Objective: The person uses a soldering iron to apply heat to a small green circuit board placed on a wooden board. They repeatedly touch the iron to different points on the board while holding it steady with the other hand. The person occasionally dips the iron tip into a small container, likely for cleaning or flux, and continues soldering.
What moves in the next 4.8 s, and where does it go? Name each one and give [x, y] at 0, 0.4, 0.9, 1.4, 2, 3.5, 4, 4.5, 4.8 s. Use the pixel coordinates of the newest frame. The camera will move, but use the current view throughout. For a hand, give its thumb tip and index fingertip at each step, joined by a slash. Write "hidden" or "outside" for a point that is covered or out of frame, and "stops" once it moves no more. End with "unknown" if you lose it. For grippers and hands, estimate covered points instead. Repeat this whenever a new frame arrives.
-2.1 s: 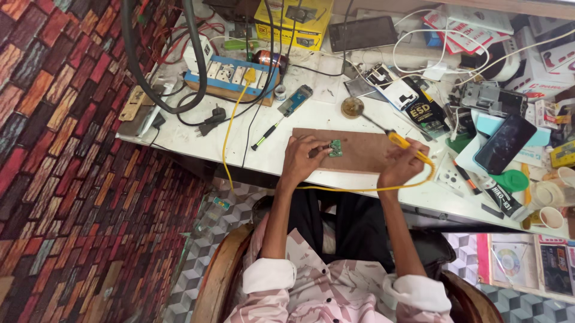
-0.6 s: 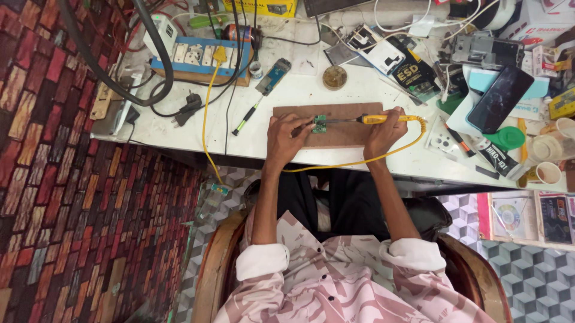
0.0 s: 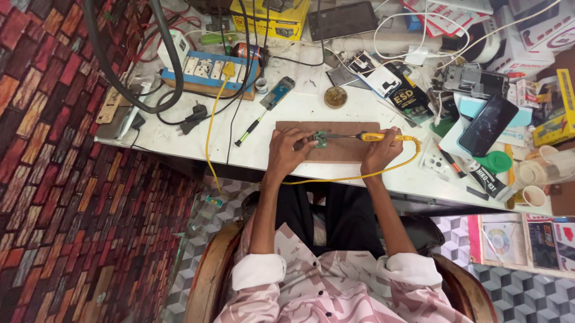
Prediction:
yellow soldering iron: [365, 136] [364, 137] [365, 136] [366, 138] [364, 136] [331, 109] [339, 106] [342, 116] [342, 118]
right hand: [397, 128]/[381, 135] [395, 127]/[379, 135] [397, 130]/[383, 136] [399, 130]/[383, 137] [393, 127]/[380, 135] [328, 102]/[337, 105] [331, 99]/[341, 104] [335, 103]/[350, 108] [335, 107]/[347, 109]

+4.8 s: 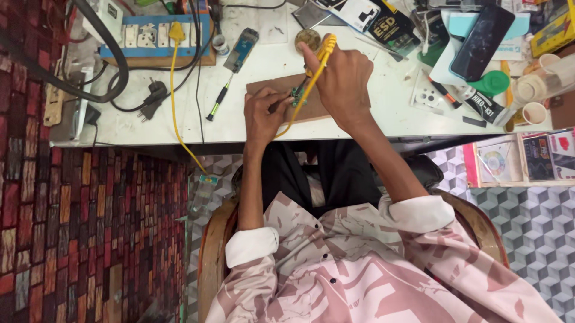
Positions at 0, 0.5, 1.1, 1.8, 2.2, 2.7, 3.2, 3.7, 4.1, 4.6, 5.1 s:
yellow soldering iron: [314, 66] [324, 71] [357, 73] [352, 91] [351, 90] [351, 89] [353, 91] [354, 89] [352, 88] [345, 90] [329, 82]
right hand: [304, 53]/[317, 53] [322, 48]/[338, 65] [385, 62]/[372, 78] [387, 74]/[372, 89] [384, 73]/[370, 88] [385, 74]/[371, 89] [388, 73]/[373, 88] [388, 73]/[373, 87] [386, 73]/[370, 87] [371, 73]/[361, 89] [317, 67]/[327, 82]

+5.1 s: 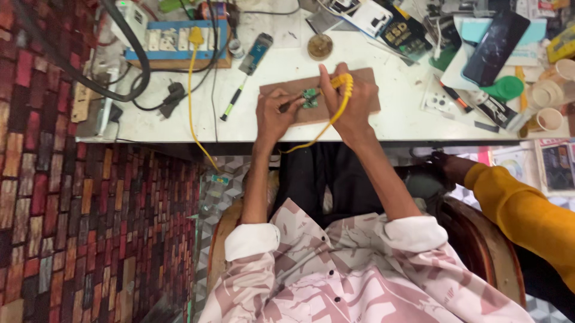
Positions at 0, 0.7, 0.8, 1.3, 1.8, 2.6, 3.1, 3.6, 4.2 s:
yellow soldering iron: [334, 84] [326, 77] [324, 77] [319, 72] [322, 60] [322, 65] [330, 76] [343, 86] [356, 82]
right hand: [323, 70]/[333, 84] [313, 61]/[324, 73] [313, 61]/[323, 73] [309, 56]/[317, 64] [304, 56]/[319, 60] [298, 71]/[321, 68] [316, 74]/[331, 80] [342, 75]/[355, 85] [361, 80]/[361, 82]

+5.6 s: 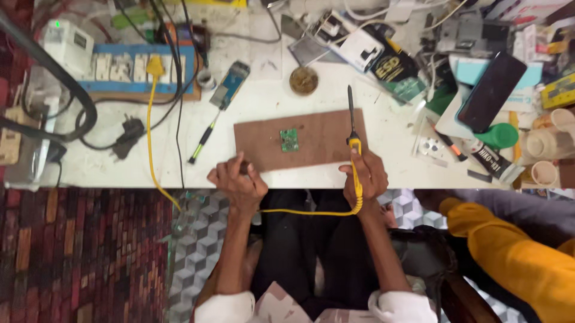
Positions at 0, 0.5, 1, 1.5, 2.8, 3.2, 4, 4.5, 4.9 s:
yellow soldering iron: [355, 144] [364, 157] [356, 169] [360, 162] [347, 156] [345, 158] [354, 157] [356, 160] [360, 161]
left hand: [249, 163]/[241, 152] [275, 163]/[251, 139] [282, 165]/[266, 137] [281, 168]/[271, 143] [281, 160]/[281, 152] stops
right hand: [343, 159]/[354, 148] [357, 172]/[363, 161] [350, 184]/[356, 170] [360, 177]/[363, 163] [378, 154]/[359, 155] [374, 151]/[358, 155] [386, 158]/[369, 159] [390, 160]/[374, 162] [392, 163]/[376, 164]

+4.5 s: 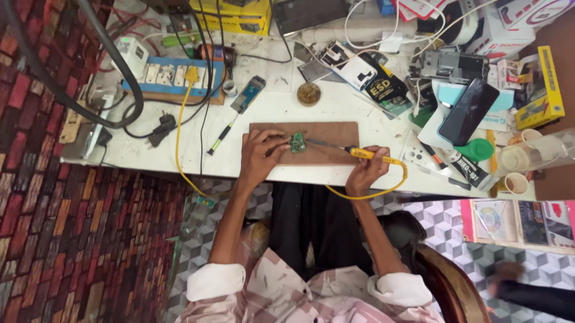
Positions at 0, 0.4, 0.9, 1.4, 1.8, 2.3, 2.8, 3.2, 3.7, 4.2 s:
yellow soldering iron: [355, 152] [358, 154] [360, 154] [357, 158] [367, 152] [358, 141] [346, 147] [345, 147] [348, 104] [337, 111]
right hand: [386, 150]/[371, 153] [388, 153]/[374, 156] [393, 159]/[376, 157] [389, 160]/[373, 160] [400, 154]/[383, 155] [388, 138]/[375, 145] [376, 140]/[367, 146] [374, 137]/[364, 145] [368, 104]/[360, 108] [350, 110]/[346, 114]

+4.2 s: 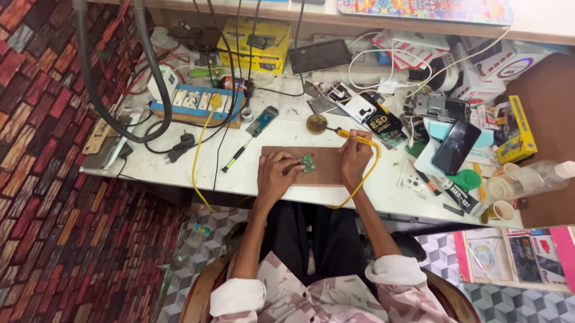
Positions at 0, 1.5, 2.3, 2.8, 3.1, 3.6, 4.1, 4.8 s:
yellow soldering iron: [342, 133] [339, 131] [338, 132] [338, 132] [338, 134] [338, 134] [338, 133] [372, 152]
right hand: [354, 132]/[350, 136] [346, 133]/[345, 132] [343, 135]/[342, 135] [346, 135]/[343, 134] [347, 135]/[345, 135] [346, 136]/[344, 135] [343, 133]/[341, 134] [400, 155]/[383, 155]

